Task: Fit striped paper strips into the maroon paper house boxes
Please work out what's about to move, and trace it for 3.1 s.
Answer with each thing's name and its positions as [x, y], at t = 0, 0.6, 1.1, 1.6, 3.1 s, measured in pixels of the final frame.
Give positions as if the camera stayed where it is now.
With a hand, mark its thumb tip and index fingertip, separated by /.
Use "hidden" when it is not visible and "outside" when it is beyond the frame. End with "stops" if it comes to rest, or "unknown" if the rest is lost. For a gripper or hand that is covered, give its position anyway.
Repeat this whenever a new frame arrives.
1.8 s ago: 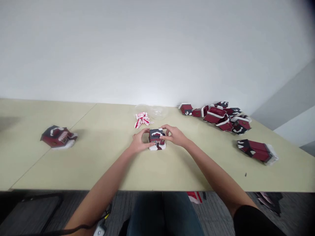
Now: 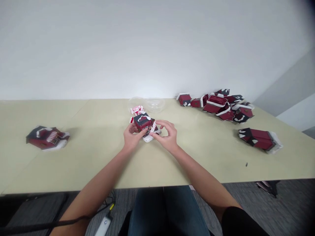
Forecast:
red and white striped paper strip: [154, 127] [150, 130] [151, 130] [151, 131] [146, 127]

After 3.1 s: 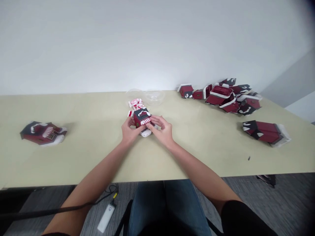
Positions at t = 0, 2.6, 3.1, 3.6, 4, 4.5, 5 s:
small maroon paper house box: [142, 121] [78, 118] stops
small maroon paper house box: [186, 91] [186, 91] [186, 91] [179, 89] [156, 127] [120, 122] [108, 116]
red and white striped paper strip: [145, 121] [81, 117] [81, 117] [81, 117] [81, 117] [81, 117] hidden
right hand: [147, 125]/[150, 117] [215, 88]/[221, 86] [188, 90]/[196, 84] [175, 84]/[184, 88] [144, 123]/[153, 114] [130, 108]/[130, 110] [129, 112]/[130, 114]

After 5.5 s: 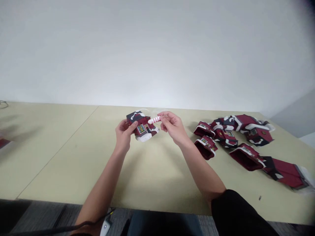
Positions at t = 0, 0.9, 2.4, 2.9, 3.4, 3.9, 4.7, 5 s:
small maroon paper house box: [141, 125] [157, 116] [159, 119] [161, 121] [159, 120] [105, 140] [63, 147] [60, 148]
red and white striped paper strip: [154, 120] [164, 125] [162, 128] [162, 127] [158, 125] [112, 135] [68, 145] [66, 147]
left hand: [138, 122]/[135, 120] [156, 134]/[146, 105] [163, 138]/[149, 106] [163, 133]/[154, 107] [160, 127]/[152, 109] [112, 140]/[97, 129] [72, 145]/[36, 147] [75, 149]/[39, 154]
right hand: [160, 116]/[158, 117] [171, 124]/[170, 122] [170, 126]/[172, 123] [170, 124]/[185, 120] [164, 122]/[174, 106] [145, 138]/[151, 120] unknown

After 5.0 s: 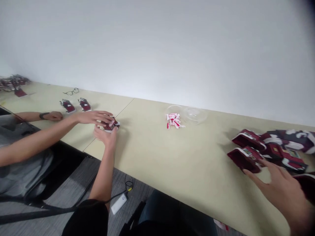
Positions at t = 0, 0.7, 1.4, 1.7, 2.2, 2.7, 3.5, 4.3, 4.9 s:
small maroon paper house box: [246, 161] [246, 161] [223, 153] [200, 151] [185, 140] [162, 125] [182, 135] [188, 139] [190, 141]
red and white striped paper strip: hidden hidden hidden hidden hidden [182, 125] [192, 139] [194, 143] [196, 144]
left hand: [117, 127]/[97, 124] [192, 143]/[187, 129] [192, 149]/[189, 140] [192, 148]/[192, 140] [185, 139]/[180, 128] [161, 121]/[155, 118] [183, 138]/[175, 127] [191, 146]/[183, 129] [191, 148]/[185, 131]

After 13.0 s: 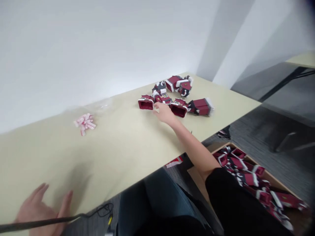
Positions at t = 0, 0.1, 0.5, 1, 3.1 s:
small maroon paper house box: [146, 102] [146, 102] [142, 107] [93, 136] [15, 160]
right hand: [154, 112]/[153, 108] [152, 106]/[151, 102] [149, 106]/[148, 107] [110, 132]/[105, 134] unknown

